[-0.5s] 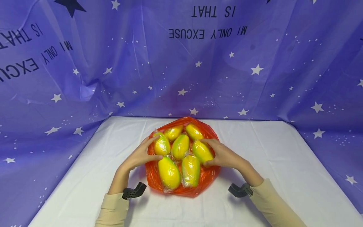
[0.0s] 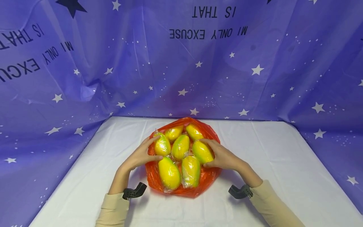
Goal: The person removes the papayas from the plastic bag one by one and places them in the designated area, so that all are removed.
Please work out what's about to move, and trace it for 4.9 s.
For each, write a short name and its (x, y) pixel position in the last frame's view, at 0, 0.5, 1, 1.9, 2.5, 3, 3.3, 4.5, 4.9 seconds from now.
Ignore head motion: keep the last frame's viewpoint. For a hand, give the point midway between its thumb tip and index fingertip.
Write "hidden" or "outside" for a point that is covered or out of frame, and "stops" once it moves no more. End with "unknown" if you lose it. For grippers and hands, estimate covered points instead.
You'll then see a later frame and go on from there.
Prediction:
plastic-wrapped yellow papaya: (202, 152) (204, 150) (205, 149) (212, 146) (221, 140) (230, 138) (232, 138) (233, 143) (234, 143)
right hand: (201, 154) (204, 151) (205, 148) (213, 144) (224, 139) (233, 135) (236, 135) (237, 140) (236, 141)

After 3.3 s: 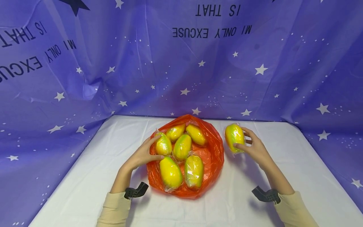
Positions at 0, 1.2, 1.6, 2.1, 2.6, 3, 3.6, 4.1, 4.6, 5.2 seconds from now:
plastic-wrapped yellow papaya: (235, 139) (236, 143) (236, 143) (237, 144) (236, 144) (238, 145) stops
right hand: (238, 136) (239, 141) (239, 141) (239, 141) (239, 140) (240, 139) (242, 137) (234, 137) (208, 153) (194, 165)

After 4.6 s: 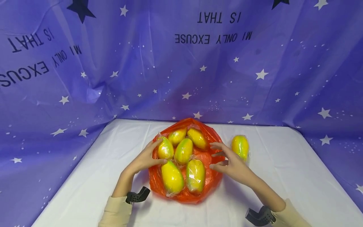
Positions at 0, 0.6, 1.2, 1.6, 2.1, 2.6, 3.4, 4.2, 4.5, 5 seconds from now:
plastic-wrapped yellow papaya: (196, 176) (196, 176) (196, 176) (198, 174) (202, 168) (208, 162) (220, 158) (236, 152) (242, 151) (250, 151)
right hand: (209, 156) (195, 168) (192, 174) (194, 171) (201, 166) (208, 159) (221, 155) (237, 148) (244, 146) (252, 146)

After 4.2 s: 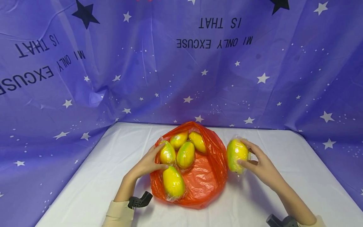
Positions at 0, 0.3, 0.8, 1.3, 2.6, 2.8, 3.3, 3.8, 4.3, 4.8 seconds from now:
plastic-wrapped yellow papaya: (238, 156) (244, 154) (252, 154) (258, 153) (261, 157) stops
right hand: (239, 151) (246, 150) (254, 149) (260, 148) (261, 152) (260, 152) (260, 151) (263, 150) (260, 149) (252, 148)

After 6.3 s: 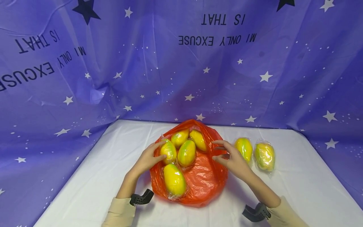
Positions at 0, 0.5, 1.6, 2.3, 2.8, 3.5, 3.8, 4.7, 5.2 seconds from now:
plastic-wrapped yellow papaya: (175, 180) (175, 180) (175, 180) (175, 180) (175, 181) (174, 181) (177, 180) (189, 174) (196, 177)
right hand: (212, 151) (203, 157) (187, 174) (182, 176) (178, 177) (178, 176) (181, 175) (194, 170) (202, 172)

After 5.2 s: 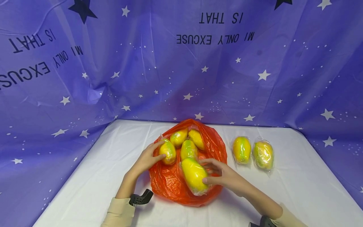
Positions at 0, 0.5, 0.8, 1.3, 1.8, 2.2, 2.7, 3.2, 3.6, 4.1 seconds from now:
plastic-wrapped yellow papaya: (195, 176) (204, 169) (210, 165) (221, 158) (232, 154) (241, 152) (254, 150) (265, 148) (272, 148) (284, 147)
right hand: (200, 171) (211, 167) (216, 163) (229, 158) (240, 155) (248, 153) (262, 151) (272, 150) (281, 150) (293, 149)

